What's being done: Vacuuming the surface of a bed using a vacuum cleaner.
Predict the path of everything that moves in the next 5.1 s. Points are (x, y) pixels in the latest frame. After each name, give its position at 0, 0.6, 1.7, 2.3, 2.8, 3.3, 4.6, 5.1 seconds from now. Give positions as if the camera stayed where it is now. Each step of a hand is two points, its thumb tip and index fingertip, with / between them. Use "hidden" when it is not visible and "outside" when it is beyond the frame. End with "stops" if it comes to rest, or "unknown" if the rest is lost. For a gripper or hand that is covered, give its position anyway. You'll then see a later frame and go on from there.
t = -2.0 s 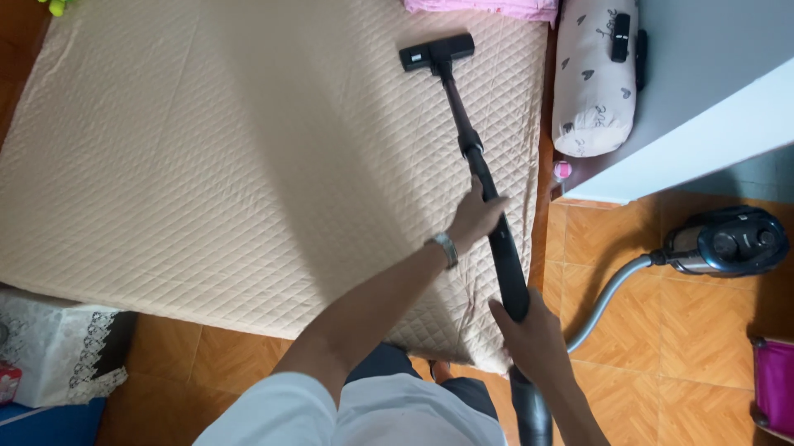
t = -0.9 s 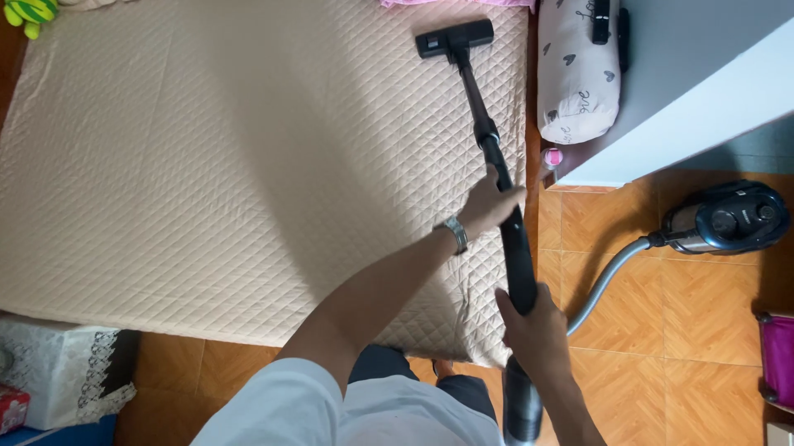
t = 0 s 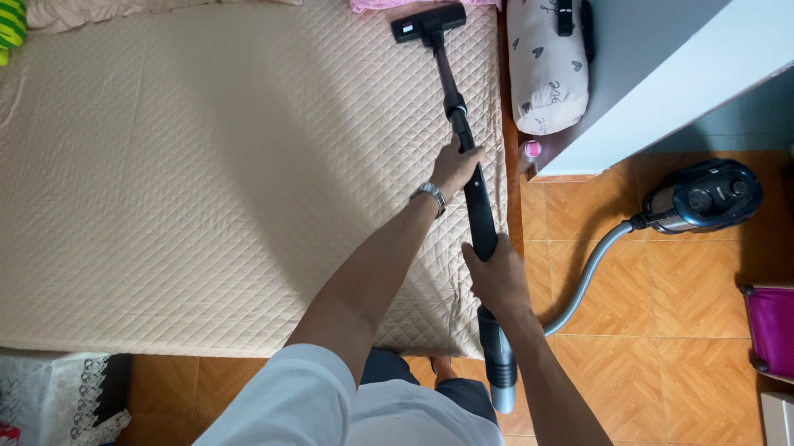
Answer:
black vacuum wand with floor head and hose: (466, 144) (521, 274) (495, 143) (509, 185) (526, 280) (418, 274) (135, 188) (128, 193)
left hand: (484, 153)/(476, 154) (566, 335)/(509, 282) (515, 151)/(495, 151) (534, 211)/(499, 181) (579, 346)/(558, 313) (469, 309)/(457, 285) (168, 179)/(165, 174) (158, 186)/(154, 186)
right hand: (463, 247)/(483, 255) (534, 432)/(560, 436) (488, 237)/(504, 245) (513, 305)/(527, 317) unknown

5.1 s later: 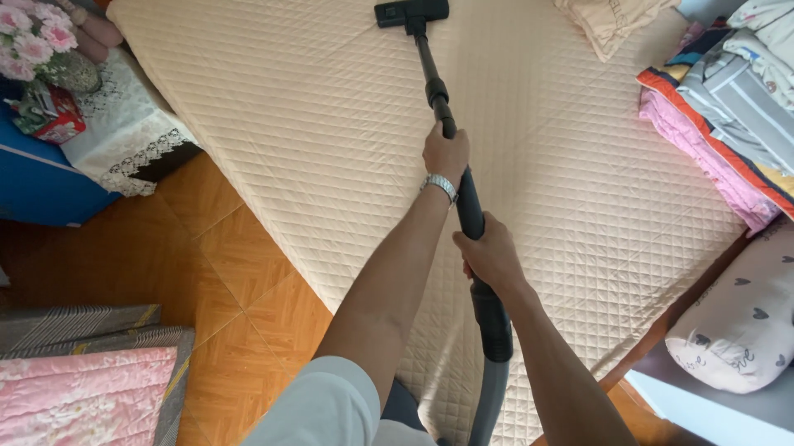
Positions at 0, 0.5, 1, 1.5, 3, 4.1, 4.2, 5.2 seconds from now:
black vacuum wand with floor head and hose: (447, 124) (426, 137) (301, 179) (225, 205) (250, 314) (198, 222) (198, 226) (270, 372)
left hand: (462, 134)/(448, 124) (451, 144)/(437, 144) (321, 169)/(317, 171) (256, 194)/(249, 194) (279, 290)/(268, 280) (239, 215)/(231, 208) (240, 217)/(234, 211) (306, 351)/(291, 335)
right hand: (455, 236)/(467, 237) (458, 256)/(472, 256) (341, 294)/(353, 287) (273, 319)/(285, 312) (310, 437)/(324, 426) (253, 330)/(262, 324) (254, 335)/(266, 330) outside

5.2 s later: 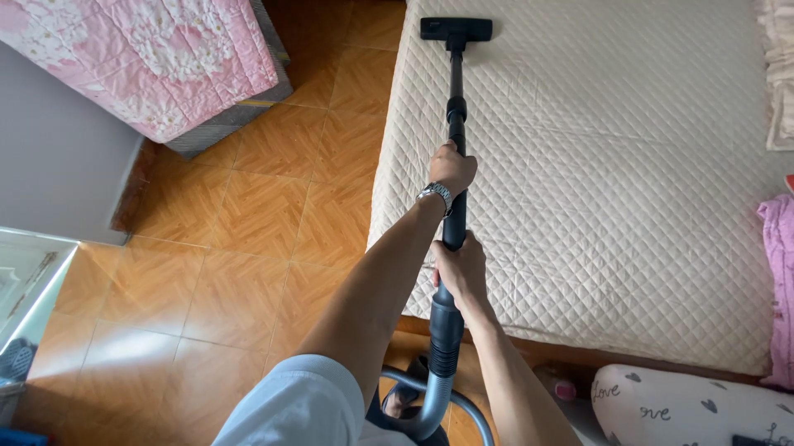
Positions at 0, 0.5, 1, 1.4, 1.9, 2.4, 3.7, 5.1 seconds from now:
black vacuum wand with floor head and hose: (457, 139) (460, 111) (463, 85) (458, 110) (440, 198) (435, 237) (430, 131) (533, 189)
left hand: (468, 159)/(459, 150) (476, 132)/(463, 124) (477, 108)/(466, 101) (471, 132)/(461, 123) (454, 213)/(444, 199) (448, 253)/(438, 236) (451, 156)/(430, 135) (537, 208)/(512, 183)
right hand: (434, 241)/(444, 242) (441, 205)/(450, 208) (443, 176)/(451, 178) (438, 211)/(446, 211) (419, 318)/(429, 320) (408, 368)/(420, 369) (413, 234)/(424, 240) (515, 300)/(526, 303)

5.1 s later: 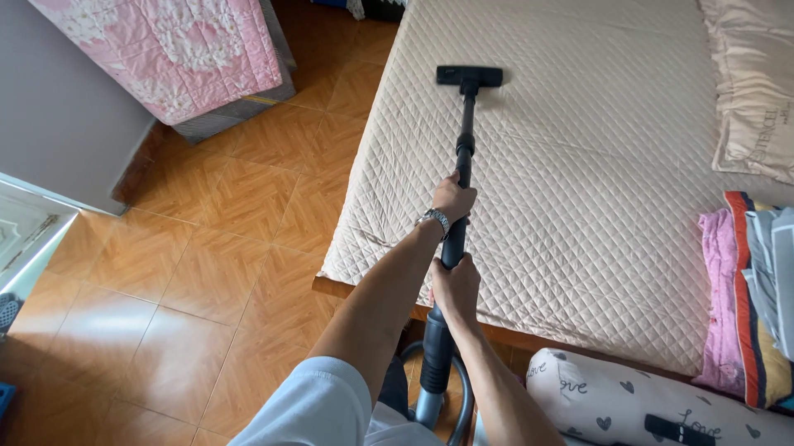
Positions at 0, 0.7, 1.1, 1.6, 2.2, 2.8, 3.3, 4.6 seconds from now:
black vacuum wand with floor head and hose: (463, 172) (487, 87) (488, 91) (486, 155) (495, 192) (522, 118) (528, 101) (563, 247)
left hand: (470, 192)/(455, 172) (494, 105)/(484, 94) (494, 113)/(481, 97) (495, 180)/(479, 156) (503, 216)/(488, 187) (526, 146)/(514, 123) (532, 121)/(520, 103) (567, 277)/(551, 248)
right hand: (433, 258)/(444, 263) (466, 148)/(473, 157) (465, 153)/(472, 164) (461, 233)/(470, 241) (464, 274)/(473, 281) (491, 184)/(499, 192) (500, 162)/(508, 169) (511, 331)/(517, 342)

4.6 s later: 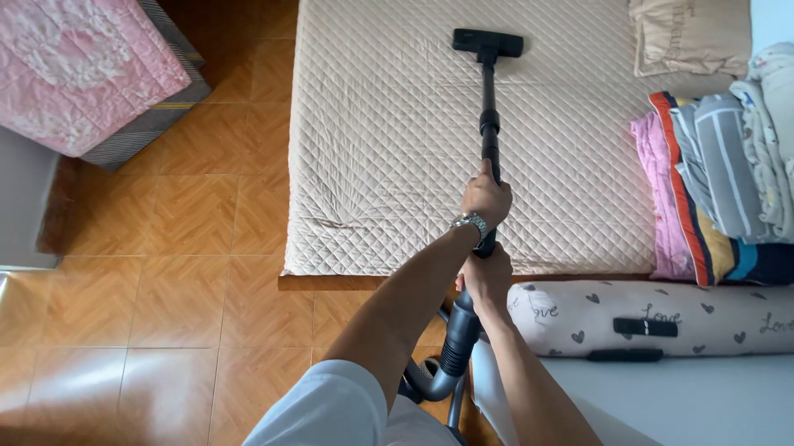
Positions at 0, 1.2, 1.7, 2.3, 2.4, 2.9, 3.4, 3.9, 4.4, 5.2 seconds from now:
black vacuum wand with floor head and hose: (490, 156) (503, 46) (495, 89) (411, 140) (387, 138) (324, 93) (310, 47) (310, 84) (293, 132) (280, 222)
left hand: (502, 184)/(484, 162) (515, 74)/(499, 55) (507, 117)/(488, 93) (426, 164)/(407, 141) (404, 162)/(387, 139) (343, 118)/(327, 99) (337, 82)/(333, 97) (316, 137)/(312, 146) (294, 188)/(292, 205) (273, 326)/(270, 327)
right hand: (461, 244)/(469, 253) (477, 111)/(483, 118) (467, 166)/(474, 172) (390, 228)/(401, 229) (371, 226)/(383, 227) (315, 176)/(330, 180) (306, 125)/(313, 129) (305, 90)/(324, 87) (296, 137)/(303, 140) (287, 224)/(297, 226)

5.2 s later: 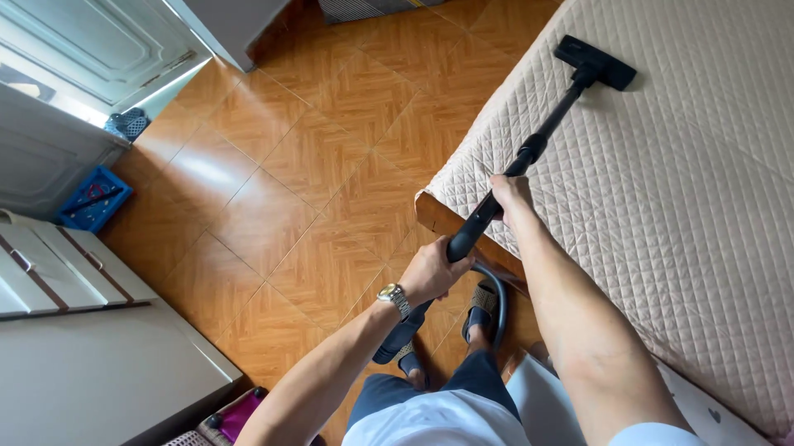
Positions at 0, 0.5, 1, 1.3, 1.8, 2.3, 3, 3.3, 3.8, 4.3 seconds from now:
black vacuum wand with floor head and hose: (512, 173) (552, 155) (606, 84) (626, 83) (741, 132) outside outside (779, 194) (690, 125) (603, 99)
left hand: (474, 262)/(459, 258) (523, 245)/(506, 243) (586, 159)/(567, 163) (604, 171)/(588, 170) (703, 214)/(682, 208) (775, 270)/(751, 258) (754, 276)/(729, 260) (701, 239)/(681, 226) (638, 193)/(620, 189) (579, 180)/(562, 180)
right hand: (494, 176)/(496, 183) (524, 163)/(528, 171) (577, 91)/(576, 102) (594, 94)/(593, 109) (700, 137)/(699, 150) (786, 202)/(780, 213) (787, 228)/(781, 237) (737, 188)/(737, 197) (656, 130)/(652, 141) (573, 109)/(577, 120)

